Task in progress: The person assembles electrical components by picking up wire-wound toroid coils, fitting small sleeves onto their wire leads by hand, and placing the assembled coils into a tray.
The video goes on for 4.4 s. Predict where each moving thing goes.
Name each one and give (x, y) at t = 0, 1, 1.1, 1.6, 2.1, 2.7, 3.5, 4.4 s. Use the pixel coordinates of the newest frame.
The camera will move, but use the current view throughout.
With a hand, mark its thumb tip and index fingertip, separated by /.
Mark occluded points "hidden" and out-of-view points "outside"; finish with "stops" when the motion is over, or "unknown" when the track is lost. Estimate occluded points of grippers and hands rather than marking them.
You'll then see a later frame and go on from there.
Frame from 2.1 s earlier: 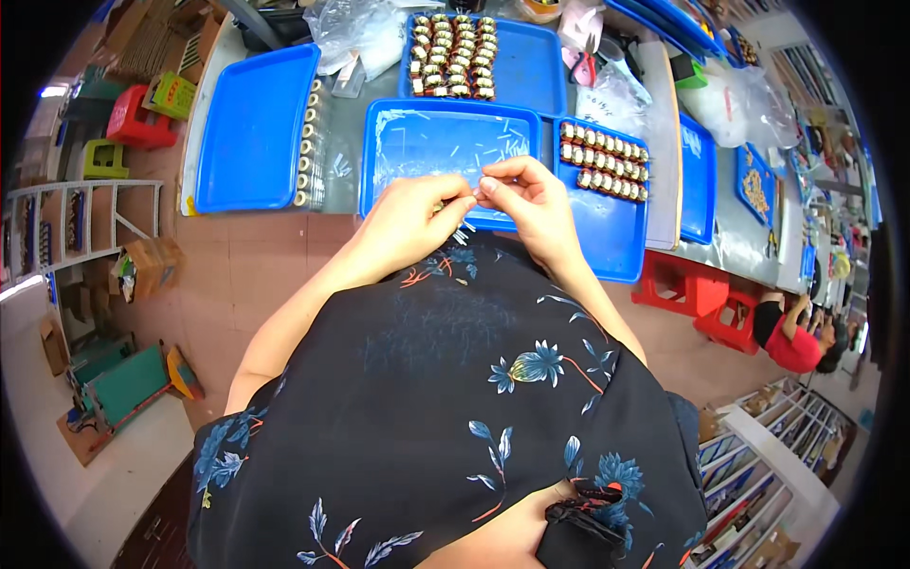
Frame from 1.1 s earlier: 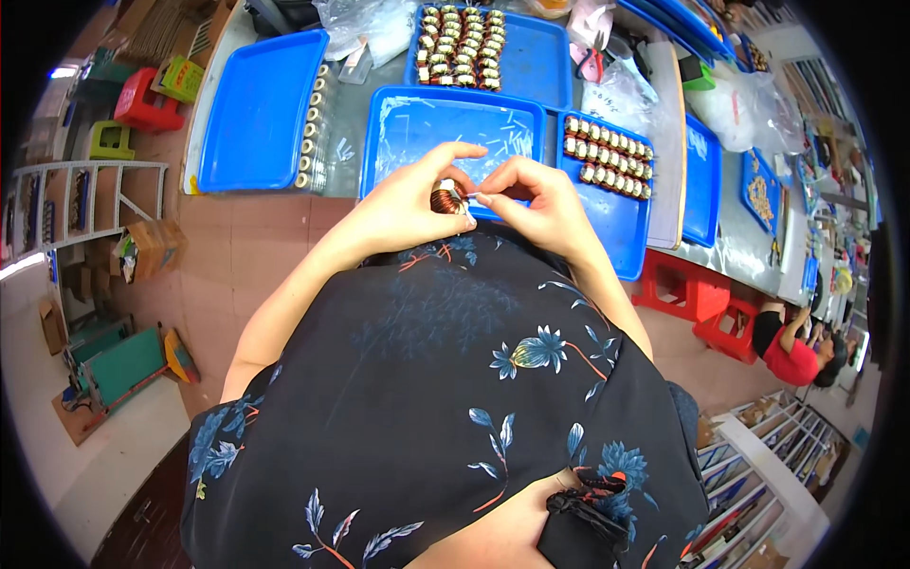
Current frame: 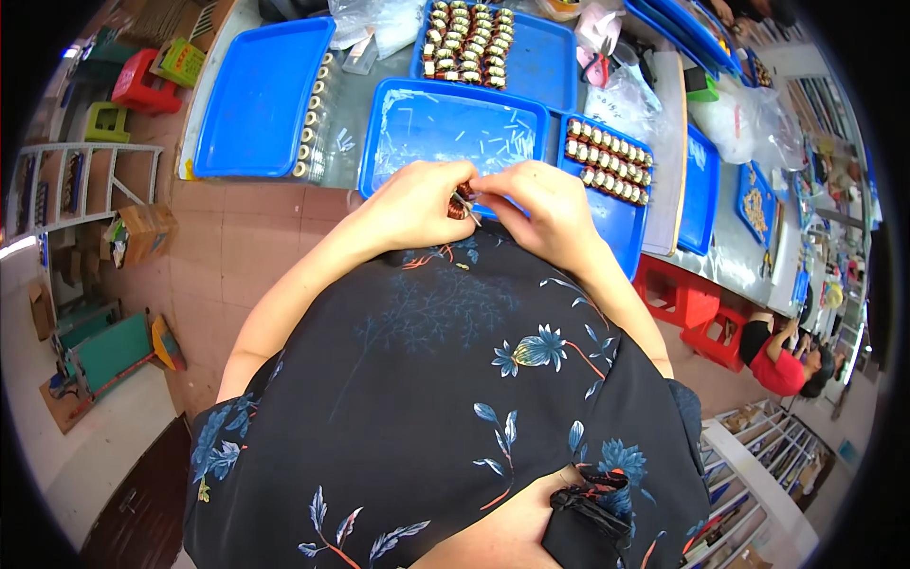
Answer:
copper-wound toroid coil: (461, 202) (451, 166) (459, 161) (470, 161) (475, 169) (468, 171) (444, 182) (458, 170)
left hand: (470, 218)/(468, 193) (470, 187)/(469, 144) (463, 179)/(476, 137) (454, 187)/(463, 145) (462, 194)/(468, 158) (457, 192)/(463, 159) (454, 162)/(455, 161) (440, 152)/(436, 153)
right hand: (491, 202)/(481, 188) (477, 166)/(458, 134) (476, 170)/(460, 141) (477, 187)/(477, 145) (479, 195)/(477, 153) (477, 190)/(477, 154) (459, 175)/(437, 172) (446, 183)/(447, 177)

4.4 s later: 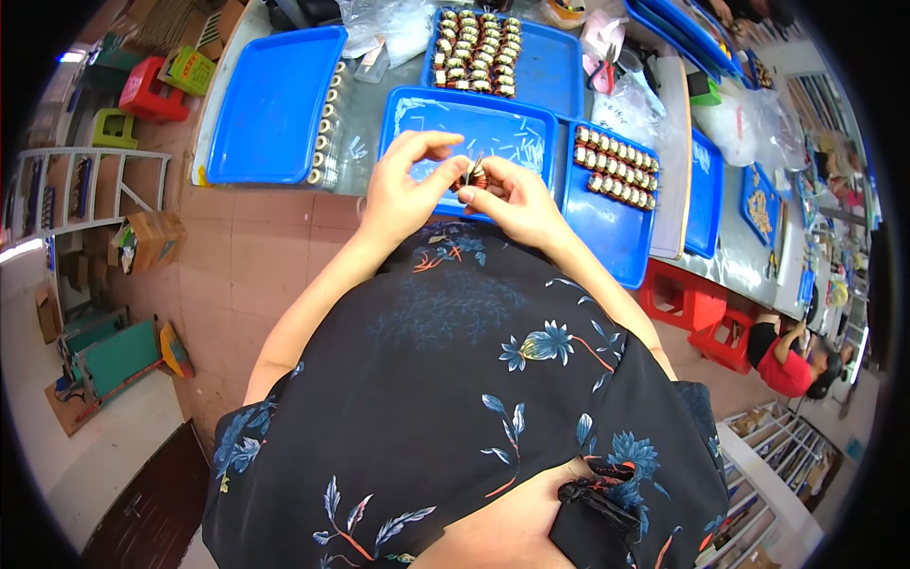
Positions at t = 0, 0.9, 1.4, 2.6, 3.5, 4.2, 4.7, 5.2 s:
copper-wound toroid coil: (473, 176) (470, 183) (468, 189) (514, 167) (468, 175) (456, 175) (370, 177) (377, 147)
left hand: (456, 159)/(452, 160) (487, 206)/(480, 173) (485, 218)/(491, 199) (519, 202)/(520, 161) (471, 212)/(467, 176) (471, 191)/(460, 187) (387, 183)/(384, 169) (368, 123)/(379, 131)
right hand: (462, 190)/(463, 184) (507, 177)/(505, 180) (503, 200)/(489, 177) (528, 179)/(541, 176) (482, 189)/(490, 186) (503, 203)/(504, 203) (530, 192)/(532, 193) (529, 172)/(532, 173)

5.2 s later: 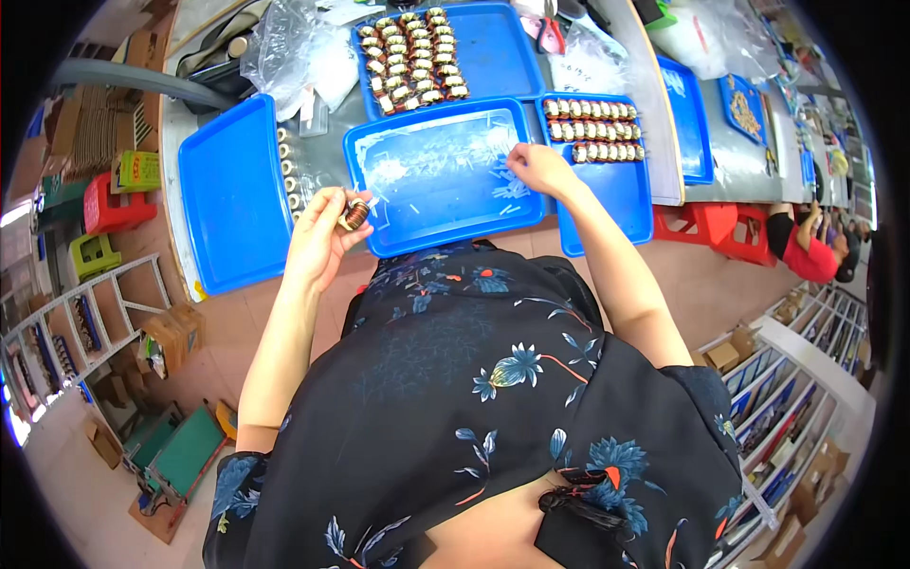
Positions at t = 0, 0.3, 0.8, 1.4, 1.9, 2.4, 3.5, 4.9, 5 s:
copper-wound toroid coil: (354, 215) (349, 226) (326, 238) (302, 226) (348, 232) hidden (495, 207) (511, 223) (512, 225)
small clear sleeve: hidden hidden hidden hidden hidden hidden (518, 168) (531, 182) (532, 183)
left hand: (335, 194)/(349, 197) (333, 206)/(345, 207) (308, 223)/(318, 223) (271, 206)/(297, 208) (336, 210)/(350, 216) unknown
right hand: (510, 165)/(513, 162) (506, 170)/(509, 167) (407, 147)/(406, 146) (398, 154)/(397, 147) (525, 164)/(523, 159) (497, 149)/(494, 145) (530, 167)/(527, 148) (540, 174)/(534, 156) (541, 174)/(534, 158)

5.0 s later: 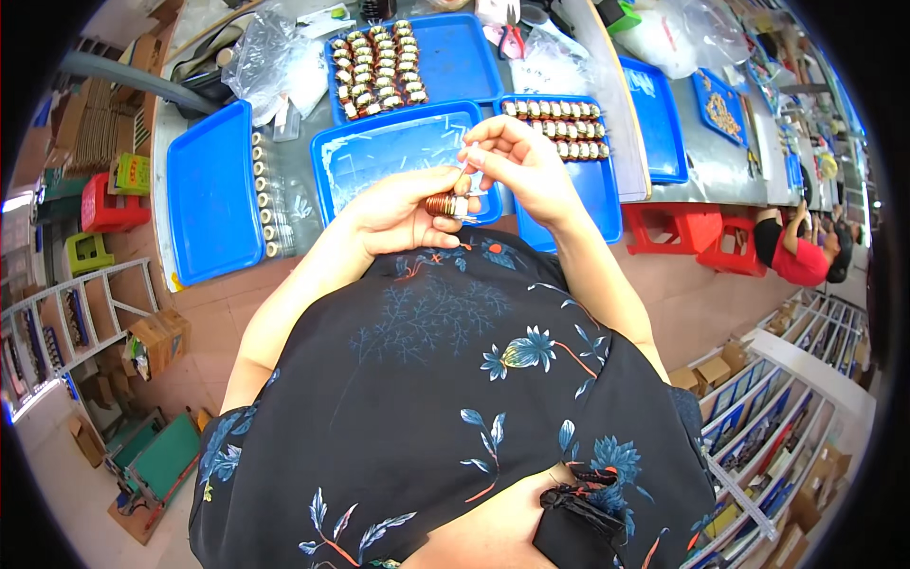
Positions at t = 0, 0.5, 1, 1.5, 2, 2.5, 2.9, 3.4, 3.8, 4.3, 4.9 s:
copper-wound toroid coil: (446, 206) (445, 206) (440, 209) (441, 220) (440, 227) (437, 222) (430, 220) (447, 210) (444, 203) (454, 189) (466, 172)
small clear sleeve: (465, 164) (464, 166) (458, 169) (458, 178) (458, 189) (453, 183) (452, 192) (453, 202) (447, 199) hidden hidden
left hand: (454, 165)/(464, 187) (454, 168)/(466, 189) (448, 170)/(457, 190) (447, 178)/(457, 202) (449, 189)/(455, 211) (445, 185)/(456, 205) (458, 242)/(462, 200) (467, 224)/(473, 170) (462, 206)/(464, 148) (462, 204)/(462, 139) (456, 201)/(456, 185)
right hand: (471, 154)/(467, 140) (469, 156)/(464, 144) (465, 158)/(459, 147) (461, 170)/(455, 158) (460, 180)/(451, 173) (461, 182)/(457, 171) (474, 200)/(465, 189) (477, 212)/(468, 198) (469, 212)/(468, 196) (456, 206)/(445, 191) (478, 193)/(474, 160)

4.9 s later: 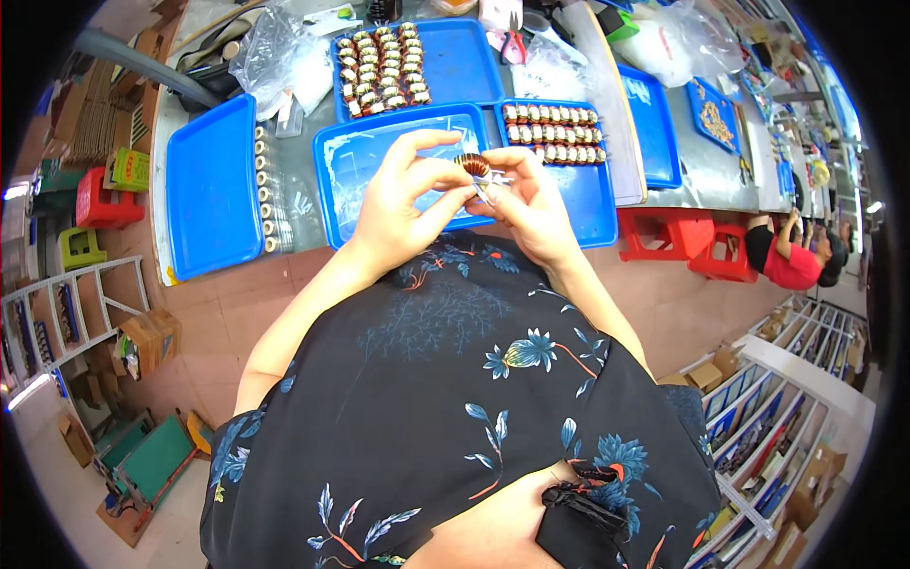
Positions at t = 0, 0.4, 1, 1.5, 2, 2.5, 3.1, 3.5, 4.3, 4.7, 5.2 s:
copper-wound toroid coil: (473, 168) (470, 173) (472, 182) (469, 181) (465, 183) (469, 191) (520, 171) (524, 158) stops
left hand: (464, 196)/(464, 180) (463, 211)/(465, 192) (462, 215)/(466, 199) (461, 204)/(466, 193) (472, 206)/(460, 168) (472, 208)/(464, 181) (513, 184)/(521, 163) (515, 175)/(520, 162) (422, 47)/(410, 45) (427, 114)/(427, 101) (411, 91)/(408, 88)
right hand: (485, 189)/(481, 157) (482, 204)/(490, 164) (480, 208)/(491, 178) (479, 201)/(486, 178) (476, 206)/(483, 158) (490, 189)/(480, 167) (525, 187)/(535, 179) (534, 177)/(532, 174) (556, 213)/(547, 209) (551, 226)/(542, 224) (506, 182)/(498, 179)

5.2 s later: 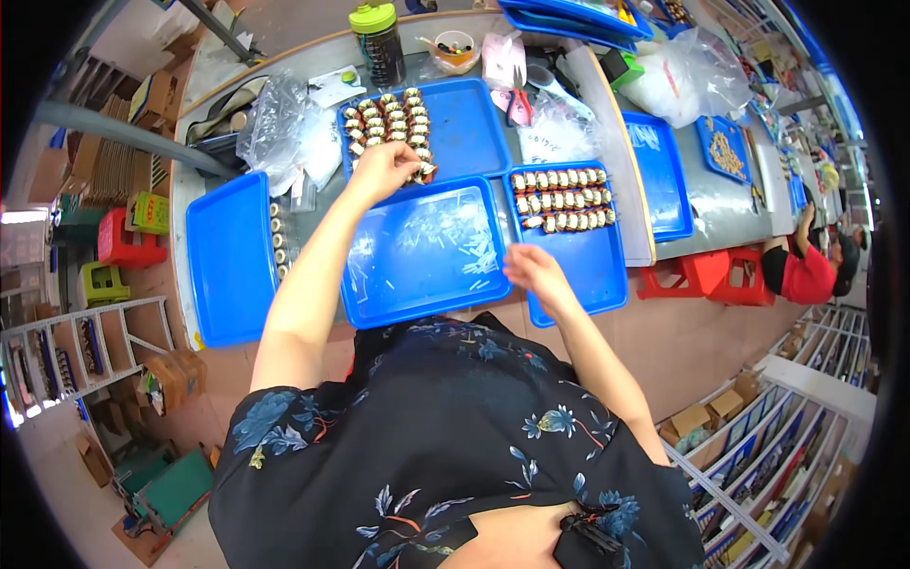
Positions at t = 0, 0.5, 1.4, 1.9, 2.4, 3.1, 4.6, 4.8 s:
copper-wound toroid coil: (422, 171) (436, 237) (434, 286) (443, 307) (451, 307) (446, 282) (457, 302) (451, 311)
left hand: (417, 166)/(414, 162) (452, 264)/(431, 213) (412, 262)/(445, 260) (471, 322)/(448, 281) (469, 312)/(451, 289) (465, 282)/(448, 261) (475, 310)/(469, 291) (470, 315)/(460, 295)
right hand: (515, 254)/(508, 250) (463, 215)/(433, 211) (466, 274)/(458, 268) (462, 282)/(459, 286) (466, 285)/(462, 268) (456, 309)/(453, 309) (468, 310)/(462, 305) (463, 312)/(458, 302)

